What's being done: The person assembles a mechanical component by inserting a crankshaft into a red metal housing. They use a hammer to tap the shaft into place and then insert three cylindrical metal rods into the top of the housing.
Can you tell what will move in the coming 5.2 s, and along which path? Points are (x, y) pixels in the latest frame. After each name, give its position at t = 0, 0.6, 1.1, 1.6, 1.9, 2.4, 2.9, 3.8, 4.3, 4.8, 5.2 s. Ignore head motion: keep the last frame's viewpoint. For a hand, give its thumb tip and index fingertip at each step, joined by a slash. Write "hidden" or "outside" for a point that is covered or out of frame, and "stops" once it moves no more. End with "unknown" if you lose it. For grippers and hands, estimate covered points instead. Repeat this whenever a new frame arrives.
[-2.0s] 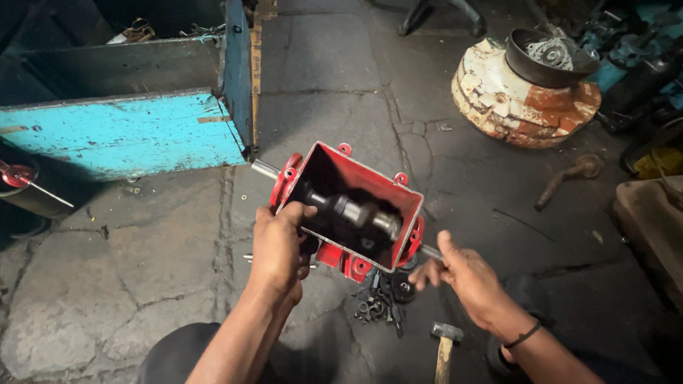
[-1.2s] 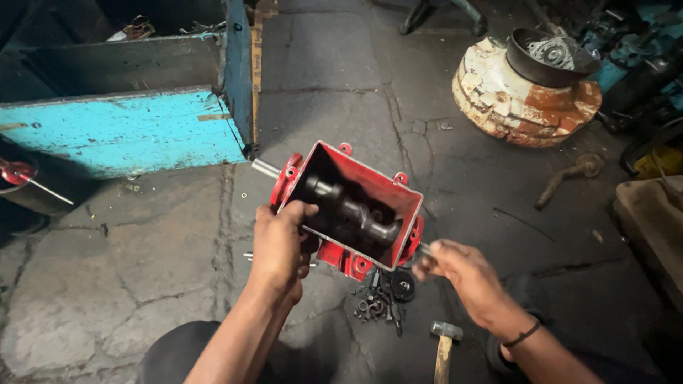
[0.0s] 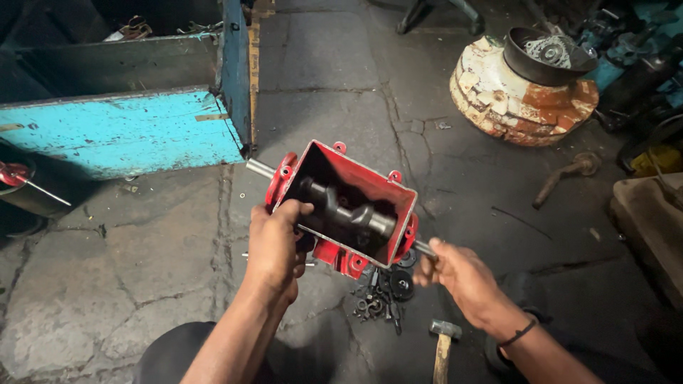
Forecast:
red metal pump housing with crankshaft and three rods: (345, 209) (345, 210) (350, 212) (337, 258) (348, 336) (360, 362) (357, 359) (356, 350) (355, 355) (356, 360) (357, 362)
left hand: (303, 206)/(285, 208) (305, 206)/(287, 207) (308, 206)/(292, 208) (305, 243)/(286, 198) (319, 318)/(328, 255) (331, 369)/(345, 297) (338, 372)/(349, 302) (338, 337)/(349, 276) (341, 342)/(349, 279) (347, 347)/(353, 283) (348, 349)/(355, 288)
right hand: (437, 240)/(426, 271) (434, 231)/(421, 258) (436, 253)/(424, 260) (444, 237)/(422, 240) (413, 269)/(395, 255) (398, 331)/(408, 317) (389, 325)/(383, 309) (394, 306)/(386, 288) (402, 289)/(398, 290) (396, 278)/(385, 283) (389, 308)/(386, 306)

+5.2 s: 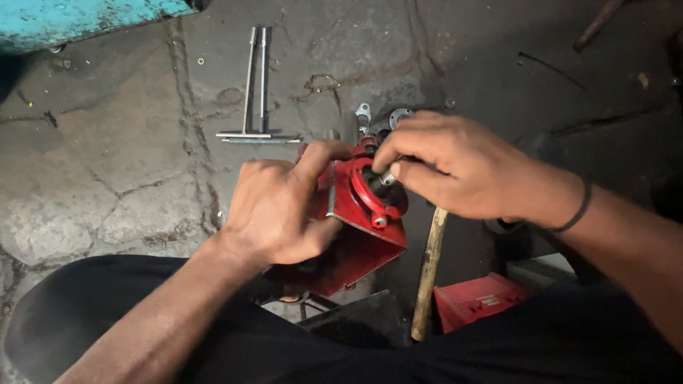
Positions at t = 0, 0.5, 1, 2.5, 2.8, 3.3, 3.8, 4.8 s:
red metal pump housing with crankshaft and three rods: (348, 224) (354, 228) (364, 242) (371, 227) (371, 198) (374, 158) (372, 170) (374, 165)
left hand: (340, 211)/(345, 148) (340, 242)/(352, 180) (354, 283)/(388, 247) (394, 177)/(351, 175) (374, 82)/(369, 123) (386, 2)/(369, 57) (383, 16)/(380, 58) (405, 29)/(372, 92)
right hand: (383, 167)/(381, 166) (393, 129)/(388, 158) (374, 142)/(371, 151) (432, 160)/(400, 163) (414, 73)/(419, 105) outside/(412, 23) outside/(447, 62) outside/(425, 10)

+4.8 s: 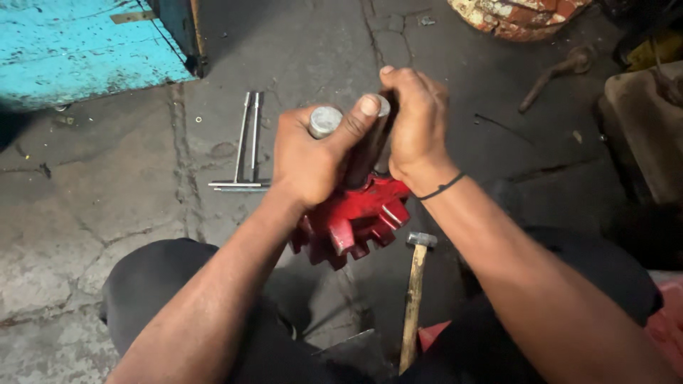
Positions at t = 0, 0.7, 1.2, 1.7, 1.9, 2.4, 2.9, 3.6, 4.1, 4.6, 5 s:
red metal pump housing with crankshaft and three rods: (350, 213) (348, 217) (351, 233) (345, 233) (351, 229) (337, 219) (341, 233) (375, 217) (427, 171) (437, 171) (427, 165)
left hand: (373, 105)/(347, 151) (364, 97)/(362, 130) (354, 95)/(347, 146) (356, 81)/(364, 120) (360, 90)/(348, 140) (337, 78)/(328, 131) (334, 83)/(318, 154) (366, 109)/(341, 100) (349, 98)/(372, 97) (368, 88)/(399, 107) (362, 86)/(395, 107)
right hand: (393, 66)/(388, 89) (389, 76)/(385, 106) (405, 96)/(420, 132) (388, 84)/(383, 96) (394, 75)/(377, 83) (371, 148)/(364, 122) (369, 135)/(352, 140) (388, 44)/(398, 107) (440, 34)/(420, 83) (445, 93)/(415, 107) (456, 102)/(439, 99)

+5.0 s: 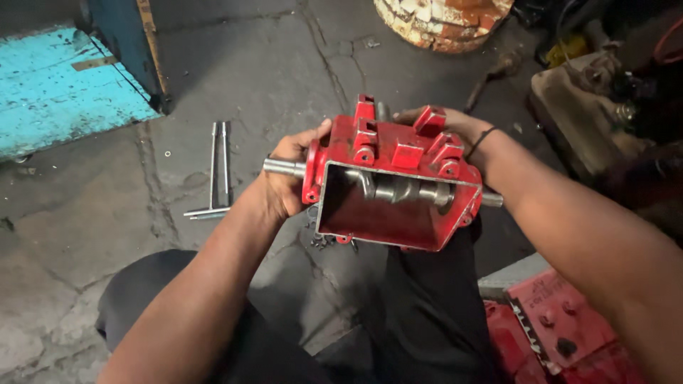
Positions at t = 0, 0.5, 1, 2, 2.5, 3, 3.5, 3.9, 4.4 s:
red metal pump housing with crankshaft and three rods: (395, 181) (404, 188) (404, 179) (422, 184) (407, 177) (417, 177) (399, 175) (400, 183) (403, 194)
left hand: (327, 119)/(359, 133) (339, 114)/(370, 127) (336, 111)/(370, 127) (363, 117)/(390, 121) (349, 114)/(370, 122) (350, 122)/(365, 130) (340, 121)/(367, 125) (334, 117)/(372, 133) (325, 134)/(351, 146)
right hand: (411, 123)/(396, 122) (409, 82)/(400, 95) (400, 105)/(382, 126) (426, 111)/(420, 131) (417, 118)/(400, 142) (416, 121)/(395, 134) (405, 150)/(383, 138) (422, 131)/(401, 127) (439, 119)/(407, 108)

